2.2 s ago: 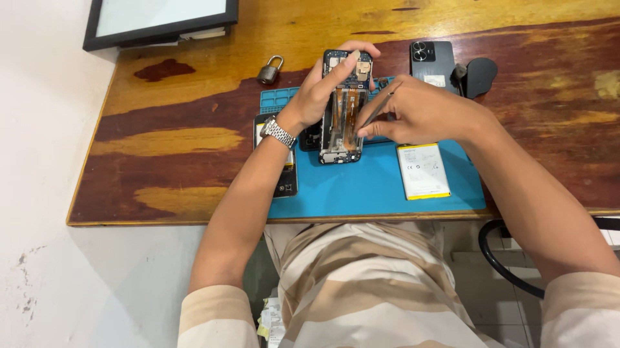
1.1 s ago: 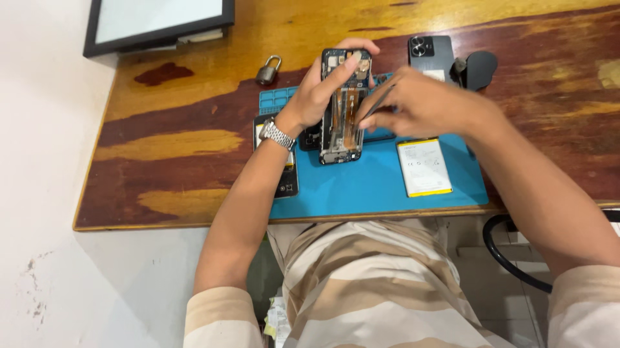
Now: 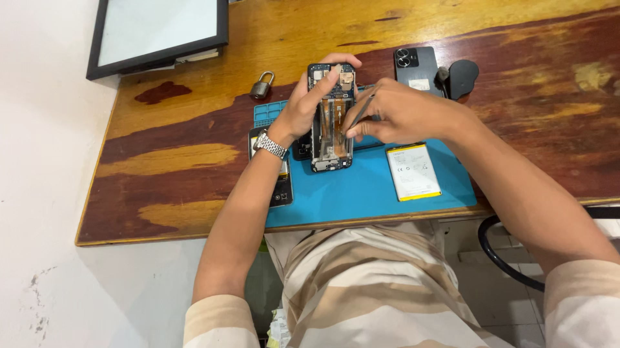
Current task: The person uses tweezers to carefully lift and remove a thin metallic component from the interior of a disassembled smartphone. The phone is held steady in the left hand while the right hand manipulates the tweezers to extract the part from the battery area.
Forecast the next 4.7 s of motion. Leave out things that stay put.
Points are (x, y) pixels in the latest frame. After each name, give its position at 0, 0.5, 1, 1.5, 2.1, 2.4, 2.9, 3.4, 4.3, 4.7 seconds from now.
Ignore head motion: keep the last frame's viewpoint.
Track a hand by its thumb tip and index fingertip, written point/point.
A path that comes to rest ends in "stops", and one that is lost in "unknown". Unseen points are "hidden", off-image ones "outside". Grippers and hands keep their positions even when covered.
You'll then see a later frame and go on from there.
disassembled smartphone: (331, 117) (342, 111) (350, 105) (350, 105) (347, 106) (346, 107) (341, 109) (339, 110) stops
thin metal tweezer-like pry tool: (361, 112) (371, 116) (378, 116) (381, 115) (375, 115) (368, 122) (364, 123) (362, 116) (358, 108) (358, 109)
left hand: (336, 72)/(357, 66) (348, 66)/(370, 63) (357, 62)/(379, 55) (360, 63)/(381, 54) (359, 67)/(379, 57) (358, 68)/(377, 59) (350, 69)/(370, 62) (347, 68)/(368, 64) (342, 66)/(362, 65) (342, 66)/(361, 66)
right hand: (353, 135)/(345, 132) (365, 134)/(358, 132) (369, 136)/(361, 131) (373, 135)/(366, 131) (364, 131)/(356, 128) (364, 137)/(356, 134) (358, 143)/(349, 140) (353, 138)/(347, 133) (348, 127)/(344, 125) (348, 128)/(351, 130)

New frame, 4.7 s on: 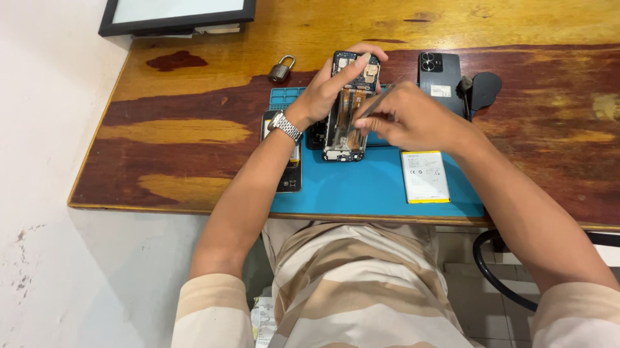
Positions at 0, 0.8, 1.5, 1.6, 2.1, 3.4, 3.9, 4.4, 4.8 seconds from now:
thin metal tweezer-like pry tool: (372, 107) (366, 108) (362, 110) (369, 102) (363, 109) (359, 108) (364, 106) (366, 108) (378, 108)
left hand: (363, 61)/(382, 64) (362, 61)/(381, 62) (358, 62)/(379, 63) (361, 62)/(380, 63) (357, 62)/(376, 63) (352, 63)/(374, 61) (351, 67)/(372, 65) (355, 66)/(375, 63) (356, 66)/(377, 61)
right hand: (360, 125)/(362, 127) (356, 131)/(352, 130) (353, 130)/(350, 127) (355, 125)/(354, 124) (353, 130)/(353, 130) (350, 133)/(347, 131) (350, 133)/(348, 129) (353, 137)/(349, 133) (364, 128)/(356, 124)

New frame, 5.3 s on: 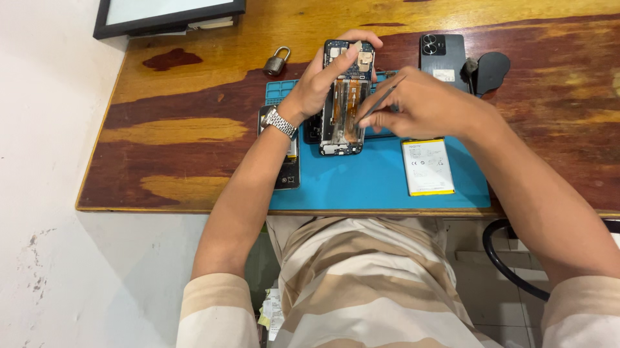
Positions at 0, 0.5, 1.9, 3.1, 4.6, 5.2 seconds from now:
thin metal tweezer-like pry tool: (376, 105) (378, 105) (369, 121) (361, 119) (363, 106) (361, 107)
right hand: (365, 124)/(357, 120) (370, 123)/(361, 119) (372, 132)/(357, 130) stops

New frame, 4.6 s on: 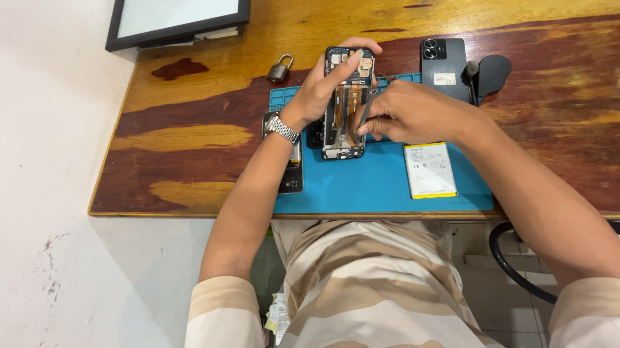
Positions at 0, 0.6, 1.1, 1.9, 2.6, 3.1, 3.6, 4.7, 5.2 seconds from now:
thin metal tweezer-like pry tool: (366, 110) (364, 111) (367, 108) (364, 112) (367, 118) (363, 118) (365, 114) (356, 125) (360, 122)
left hand: (356, 58)/(376, 53) (353, 61)/(375, 53) (356, 60)/(376, 53) (356, 69)/(380, 52) (356, 81)/(385, 56) (357, 81)/(385, 55) (358, 78)/(384, 54) stops
right hand: (366, 129)/(358, 130) (361, 131)/(356, 134) (364, 133)/(358, 134) (360, 134)/(382, 135) (365, 141)/(369, 140) (357, 141)/(372, 144) (359, 132)/(352, 132) (352, 145)/(352, 144) (353, 139)/(346, 137)

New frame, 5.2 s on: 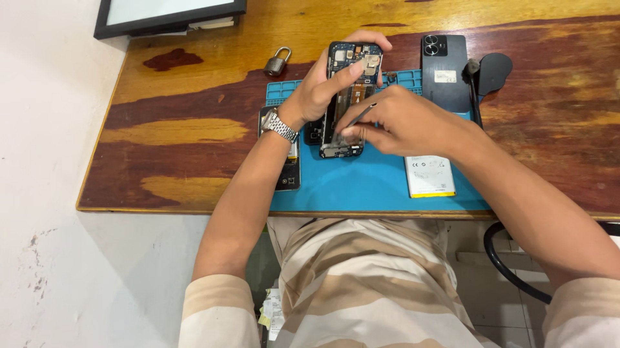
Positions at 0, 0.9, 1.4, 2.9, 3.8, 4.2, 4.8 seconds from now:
thin metal tweezer-like pry tool: (357, 118) (356, 116) (355, 118) (434, 38) (415, 58) (409, 64) (414, 61)
left hand: (360, 72)/(385, 50) (357, 68)/(381, 48) (356, 65)/(381, 46) (362, 65)/(385, 47) (343, 89)/(384, 42) (347, 89)/(383, 46) (362, 100)/(381, 46)
right hand: (351, 135)/(343, 133) (347, 134)/(337, 130) (349, 137)/(341, 132) (397, 66)/(387, 59) (389, 89)/(380, 85) (386, 96)/(375, 93) (392, 89)/(379, 86)

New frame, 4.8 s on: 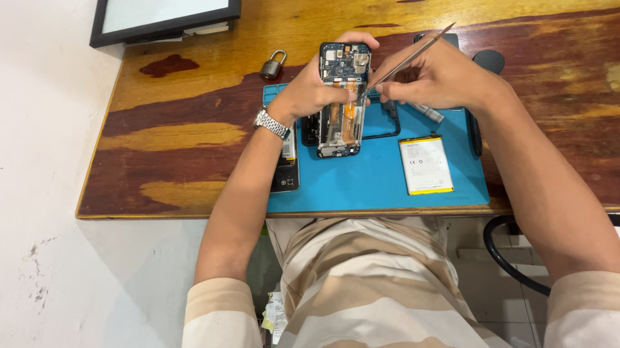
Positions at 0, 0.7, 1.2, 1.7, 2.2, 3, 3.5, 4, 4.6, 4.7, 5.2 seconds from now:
thin metal tweezer-like pry tool: (408, 60) (404, 52) (404, 48) (398, 49) (400, 45) (401, 45) (398, 52) (396, 53) (401, 51) (394, 59) (390, 67)
left hand: (358, 100)/(375, 46) (355, 100)/(373, 45) (347, 99)/(374, 45) (344, 98)/(376, 45) (345, 97)/(375, 45) (348, 61)/(370, 50) (343, 53)/(373, 48) (342, 98)/(376, 43) (323, 95)/(349, 52) (325, 91)/(352, 54) (332, 96)/(351, 76)
right hand: (387, 88)/(375, 86) (383, 86)/(374, 87) (382, 85)/(377, 85) (377, 86)/(376, 89) (375, 79)/(374, 84) (378, 72)/(376, 79) (364, 80)/(360, 84) (365, 83)/(361, 86) (371, 82)/(369, 83) (365, 89)/(365, 89) (363, 94)/(356, 93)

